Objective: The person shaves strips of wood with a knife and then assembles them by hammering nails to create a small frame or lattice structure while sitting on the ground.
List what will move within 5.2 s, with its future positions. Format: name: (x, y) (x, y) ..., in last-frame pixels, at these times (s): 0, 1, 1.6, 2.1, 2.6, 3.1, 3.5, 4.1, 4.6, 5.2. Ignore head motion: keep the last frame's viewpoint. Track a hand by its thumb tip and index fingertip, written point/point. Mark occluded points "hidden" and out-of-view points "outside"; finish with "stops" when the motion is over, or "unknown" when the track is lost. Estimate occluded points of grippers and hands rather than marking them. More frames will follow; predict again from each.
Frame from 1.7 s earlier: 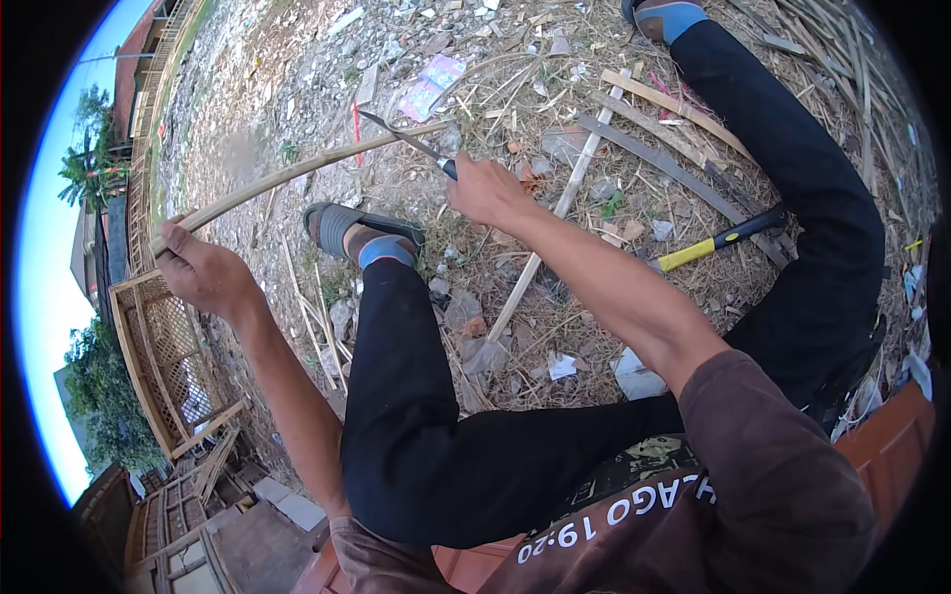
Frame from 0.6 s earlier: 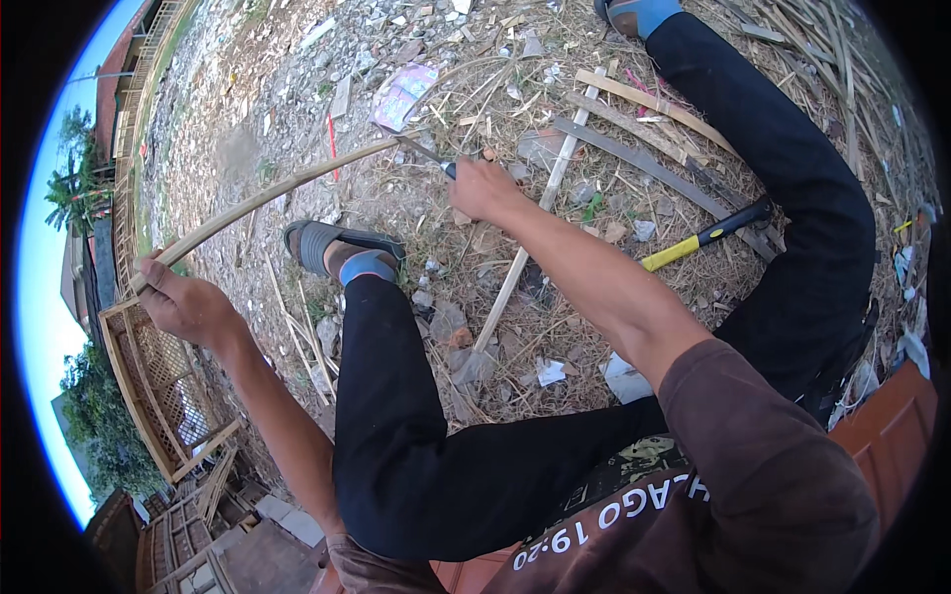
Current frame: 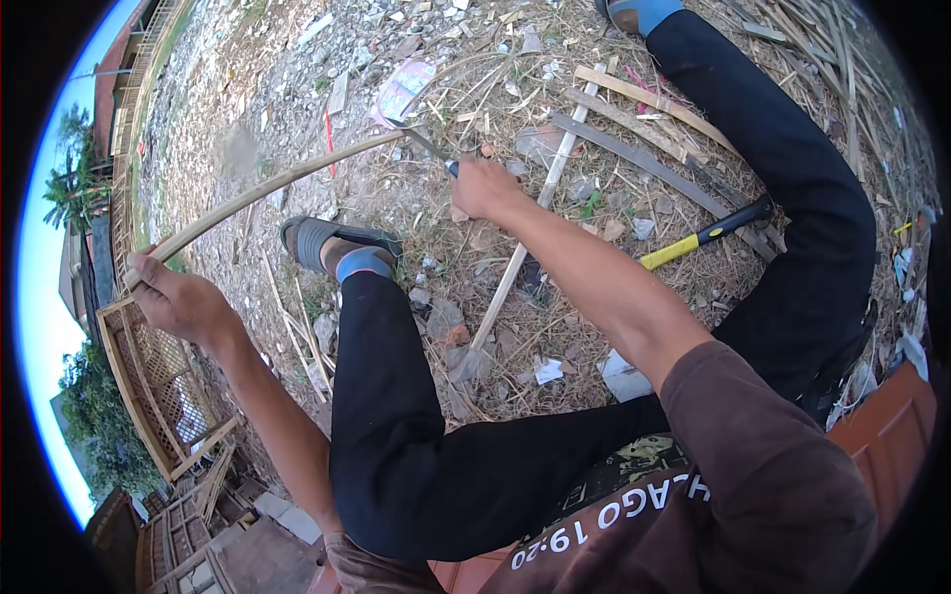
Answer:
pale bamboo strip: (275, 183) (274, 189) (261, 193) (278, 183) (271, 189) (283, 178) (267, 192) (276, 199) (268, 193) (267, 222)
black-handled knife: (426, 144) (402, 150) (430, 147) (350, 172) (370, 164) (452, 135) (374, 122) (374, 128) (329, 134) (302, 208)
left hand: (134, 258)/(150, 246) (137, 270)/(152, 257) (146, 264)/(163, 247) (149, 267)/(158, 252) (140, 270)/(150, 251) (154, 262)/(163, 243) (174, 259)/(168, 252) (257, 211)/(245, 202) (228, 196)/(221, 181) (69, 300)/(61, 239)
right hand: (443, 187)/(454, 176) (428, 183)/(447, 182) (442, 174)/(463, 191) (400, 197)/(412, 185) (419, 177)/(433, 175) (463, 151)/(479, 155) (417, 159)/(432, 148) (420, 182)/(438, 160) (388, 206)/(410, 181) (393, 232)/(410, 203)

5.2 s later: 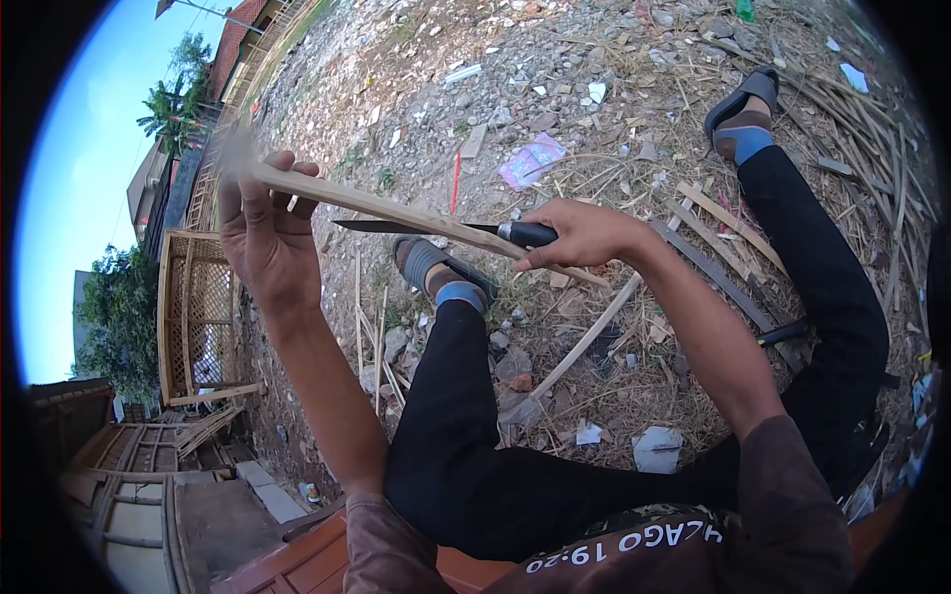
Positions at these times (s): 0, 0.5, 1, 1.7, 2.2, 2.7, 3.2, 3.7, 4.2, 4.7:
pale bamboo strip: (446, 227) (430, 197) (427, 208) (426, 204) (425, 208) (414, 199) (428, 197) (433, 200) (427, 208) (426, 219)
black-handled knife: (453, 229) (417, 212) (450, 237) (491, 239) (465, 224) (497, 201) (376, 140) (388, 148) (484, 226) (470, 247)
left hand: (238, 190)/(247, 140) (330, 175)/(322, 175) (315, 188)/(319, 194) (315, 181)/(313, 193) (312, 190)/(310, 201) (327, 193)/(325, 193) (296, 220)/(299, 220) (339, 188)/(344, 160) (319, 208)/(309, 186) (316, 225)/(307, 207)
right hand: (521, 274)/(537, 257) (466, 287)/(475, 243) (471, 287)/(477, 256) (502, 269)/(510, 254) (485, 262)/(492, 240) (511, 250)/(524, 232) (402, 212)/(426, 196) (421, 218)/(443, 200) (510, 284)/(517, 260) (495, 293)/(505, 276)

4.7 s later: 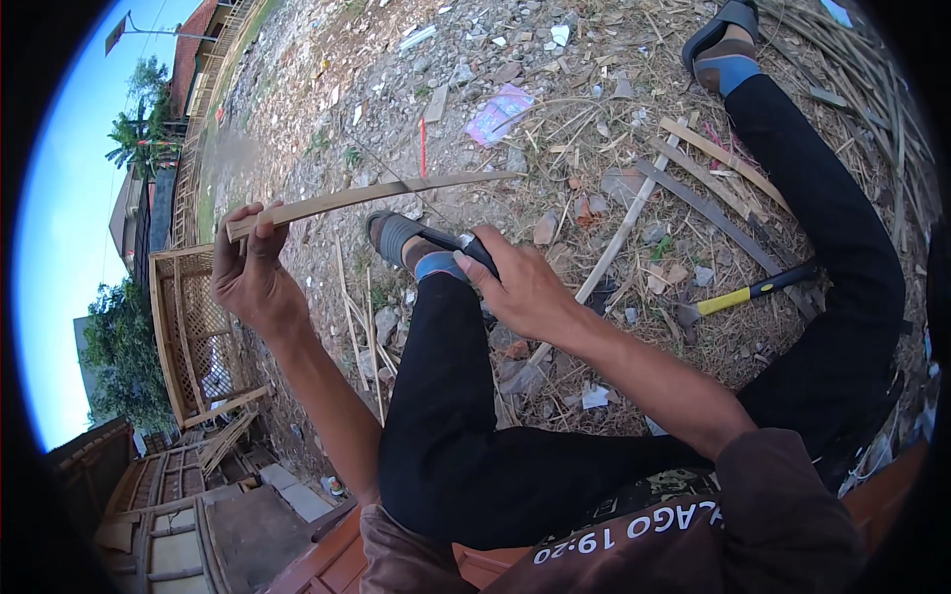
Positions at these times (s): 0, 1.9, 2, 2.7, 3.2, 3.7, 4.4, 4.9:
pale bamboo strip: (379, 190) (392, 182) (406, 180) (392, 184) (379, 193) (548, 221) (678, 255) (682, 284)
black-handled knife: (435, 212) (471, 193) (511, 192) (437, 198) (519, 201) hidden (894, 306) (855, 353)
right hand: (469, 260)/(480, 239) (484, 245)/(497, 236) (503, 232)/(517, 228) (460, 231)/(476, 228) (544, 233)/(555, 231) (926, 243)/(923, 230) (825, 405)/(837, 387) (832, 400)/(850, 390)

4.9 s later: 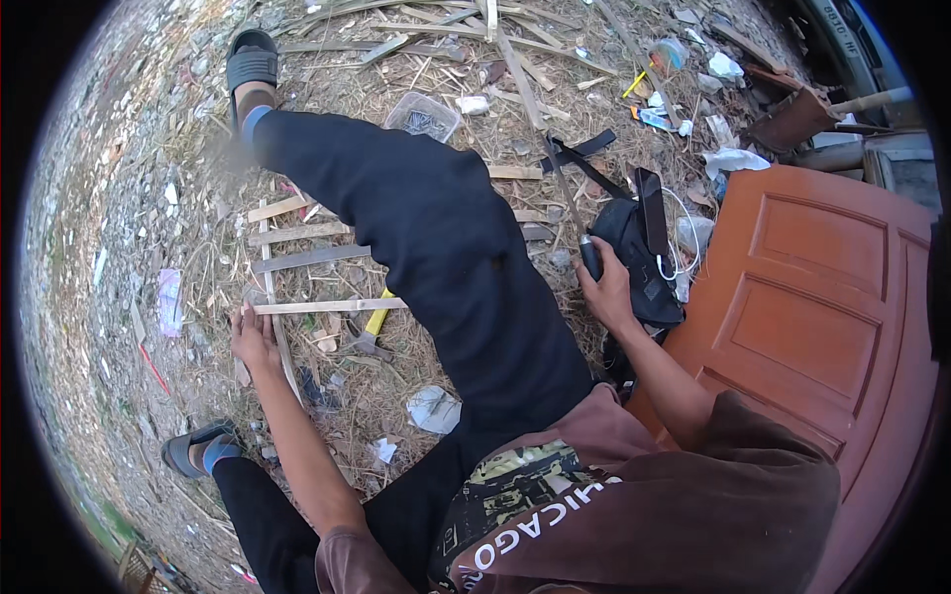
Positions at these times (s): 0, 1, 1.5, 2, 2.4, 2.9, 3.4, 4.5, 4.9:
pale bamboo strip: (383, 303) (436, 299) (357, 291) (328, 295) (311, 298) (339, 283) (421, 271) (332, 342) (333, 334)
black-handled knife: (572, 208) (504, 118) stops
yellow and black claw hammer: (382, 307) (382, 307) (369, 326) (366, 305) (428, 239) (518, 154) (518, 165) (522, 169) (524, 171)
left hand: (248, 305)/(243, 305) (244, 313)/(242, 306) (242, 306)/(239, 304) (222, 310)/(221, 308) (197, 326)/(195, 322) (254, 307)/(251, 302) (257, 307)/(256, 304) (183, 363)/(185, 353) (180, 355)/(180, 348)
right hand: (581, 263)/(592, 239) (480, 264)/(476, 249) (421, 265)/(401, 256) (441, 234)/(420, 228) (467, 173)/(442, 168) (572, 137)/(556, 121) (559, 170)/(550, 150) (439, 282)/(422, 269) (457, 292)/(439, 275)

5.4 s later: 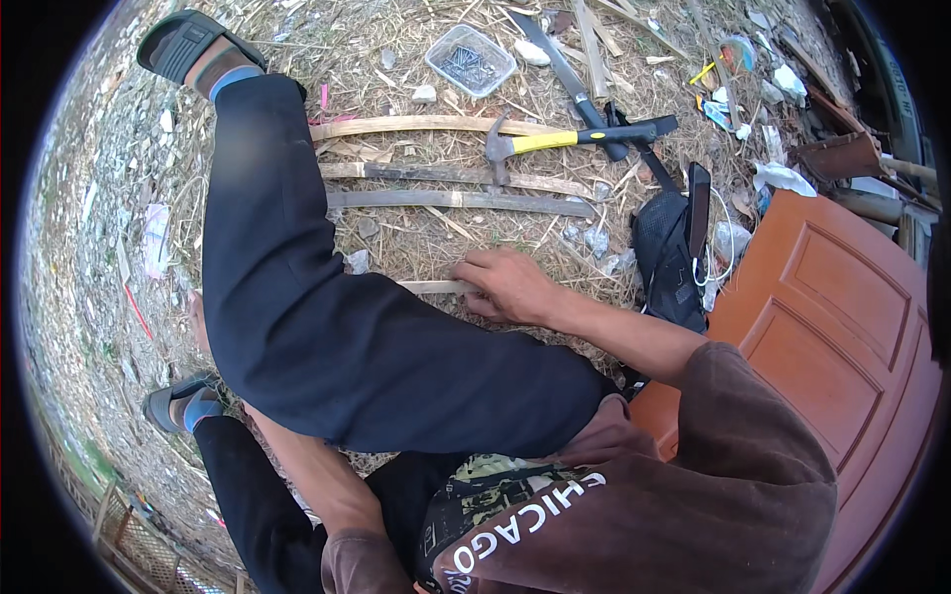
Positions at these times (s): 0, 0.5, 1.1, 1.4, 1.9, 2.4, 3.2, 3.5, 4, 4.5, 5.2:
pale bamboo strip: (413, 287) (293, 289) (440, 229) (446, 222) (463, 228) (464, 231) (445, 224) (449, 224) (455, 223) (279, 256) (345, 265)
left hand: (197, 295)/(203, 291) (262, 236)/(264, 237) (257, 237)/(251, 232) (254, 241)/(248, 237) (250, 247)/(244, 243) (251, 251)/(244, 247) (252, 255)/(245, 251) (254, 253)/(247, 249) (259, 246)/(251, 242) (279, 221)/(260, 220) (277, 230)/(258, 227)
right hand: (472, 297)/(456, 273) (547, 228)/(542, 214) (517, 237)/(520, 204) (590, 253)/(597, 223) (579, 251)/(587, 225) (582, 255)/(588, 230) (582, 247)/(595, 216) (590, 263)/(603, 237) (585, 261)/(597, 229) (580, 262)/(588, 228) (585, 257)/(584, 230)

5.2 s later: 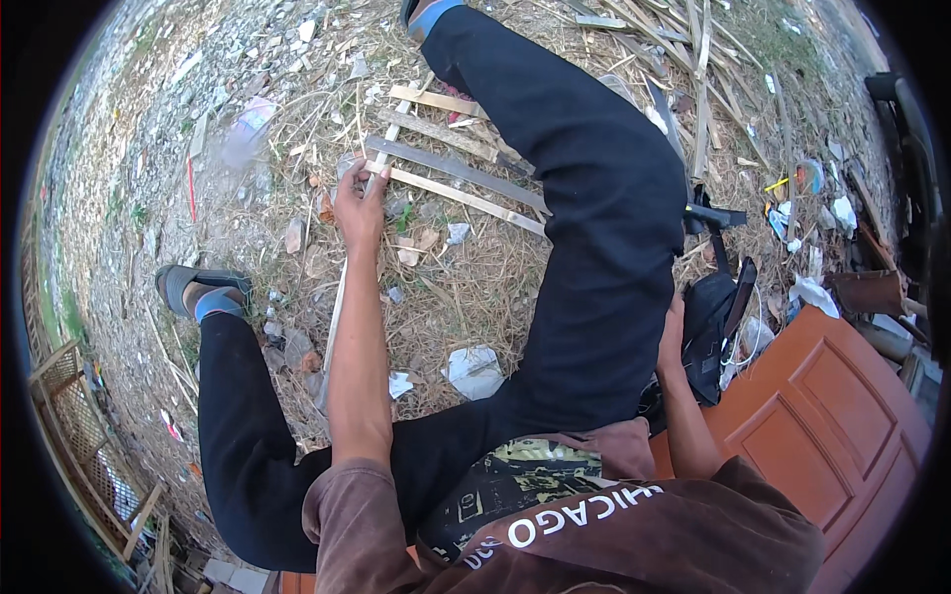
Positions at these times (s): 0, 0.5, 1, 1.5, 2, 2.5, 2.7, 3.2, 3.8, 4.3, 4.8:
pale bamboo strip: (505, 215) (513, 203) (497, 190) stops
small metal nail: hidden hidden hidden hidden hidden hidden hidden hidden hidden (606, 102) (409, 70)
left hand: (386, 172)/(365, 162) (382, 170)/(362, 160) (378, 169)/(360, 161) (358, 169)/(345, 160) (331, 170)/(325, 164) (322, 175)/(319, 166) (321, 177)/(317, 167) (325, 180)/(321, 171) (330, 180)/(328, 171) (335, 180)/(331, 170) (357, 146)/(341, 130)
right hand: (643, 307)/(649, 285) (633, 314)/(647, 284) (630, 309)/(646, 284) (667, 204)/(673, 191) (617, 108)/(617, 111) (619, 107)/(620, 111) (617, 107)/(622, 112) (612, 125)/(619, 126) (612, 127)/(621, 128) (612, 104)/(611, 96) (420, 69)/(421, 61)

